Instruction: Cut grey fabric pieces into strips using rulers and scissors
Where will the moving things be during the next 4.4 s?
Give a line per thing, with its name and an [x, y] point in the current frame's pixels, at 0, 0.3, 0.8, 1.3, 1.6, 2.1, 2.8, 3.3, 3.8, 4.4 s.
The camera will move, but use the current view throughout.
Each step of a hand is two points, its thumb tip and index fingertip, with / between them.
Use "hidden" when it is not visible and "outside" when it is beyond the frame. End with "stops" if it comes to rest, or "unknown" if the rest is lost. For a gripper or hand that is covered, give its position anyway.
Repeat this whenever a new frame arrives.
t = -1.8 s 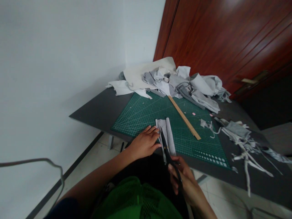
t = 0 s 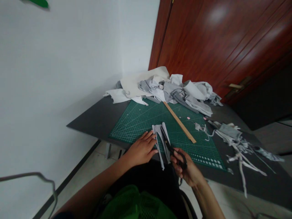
black scissors: [170, 149] [175, 162] [174, 169] [174, 170] [176, 171] [173, 174] [168, 169] stops
grey fabric piece: [163, 139] [169, 150] [172, 153] [171, 154] [171, 154] [171, 155] [170, 153] stops
thin grey fabric strip: [160, 153] [161, 163] [150, 163] [162, 162] stops
left hand: [156, 152]/[157, 145] [158, 161]/[161, 153] [166, 150]/[167, 144] [157, 142]/[165, 142] [157, 145]/[160, 147] [158, 148]/[158, 147] [159, 151]/[159, 146] stops
right hand: [175, 152]/[174, 152] [181, 168]/[179, 169] [180, 184]/[177, 182] [180, 184]/[178, 182] [185, 187]/[181, 184] [181, 191]/[179, 187] [170, 179]/[170, 178] [169, 182]/[169, 179] stops

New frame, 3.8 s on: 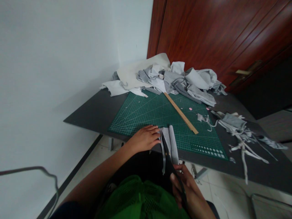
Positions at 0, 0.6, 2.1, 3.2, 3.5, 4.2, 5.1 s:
black scissors: [169, 161] [169, 160] [168, 156] [168, 156] [167, 156] [168, 156] [171, 143]
right hand: [171, 172]/[171, 170] [172, 172]/[173, 169] [170, 164]/[170, 162] [169, 165]/[169, 163] [168, 165]/[168, 162] [169, 165]/[169, 161] [169, 153]/[172, 149]

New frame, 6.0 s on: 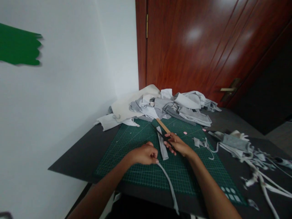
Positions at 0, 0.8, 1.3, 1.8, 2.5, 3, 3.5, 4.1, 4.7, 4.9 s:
black scissors: [165, 138] [177, 133] stops
thin grey fabric strip: [170, 183] [167, 145] [168, 142] hidden hidden hidden hidden hidden hidden hidden
left hand: [157, 164]/[153, 162] [158, 135]/[157, 138] [159, 131]/[159, 135] [165, 148]/[166, 140] [162, 143]/[163, 142] [164, 143]/[160, 147] [158, 147]/[159, 147] [160, 149]/[162, 145] [162, 146]/[162, 143] [162, 147]/[164, 139]
right hand: [163, 141]/[165, 137] [182, 141]/[178, 137] [163, 137]/[162, 141] [215, 127]/[204, 125] [163, 140]/[161, 139] [169, 141]/[166, 141] [165, 142]/[162, 141] [172, 139]/[171, 138] [169, 139]/[169, 137] [166, 139]/[163, 139]

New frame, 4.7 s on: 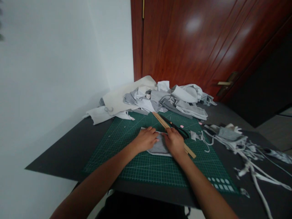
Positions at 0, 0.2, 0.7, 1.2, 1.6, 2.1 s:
left hand: [158, 140]/[158, 137] [158, 141]/[160, 133] [161, 148]/[159, 136] [160, 138]/[156, 136] [161, 140]/[157, 130] [156, 134]/[155, 133]
right hand: [165, 133]/[165, 131] [163, 133]/[159, 133] [159, 137]/[158, 131] [156, 139]/[155, 133] [157, 139]/[158, 130] [160, 135]/[158, 131]

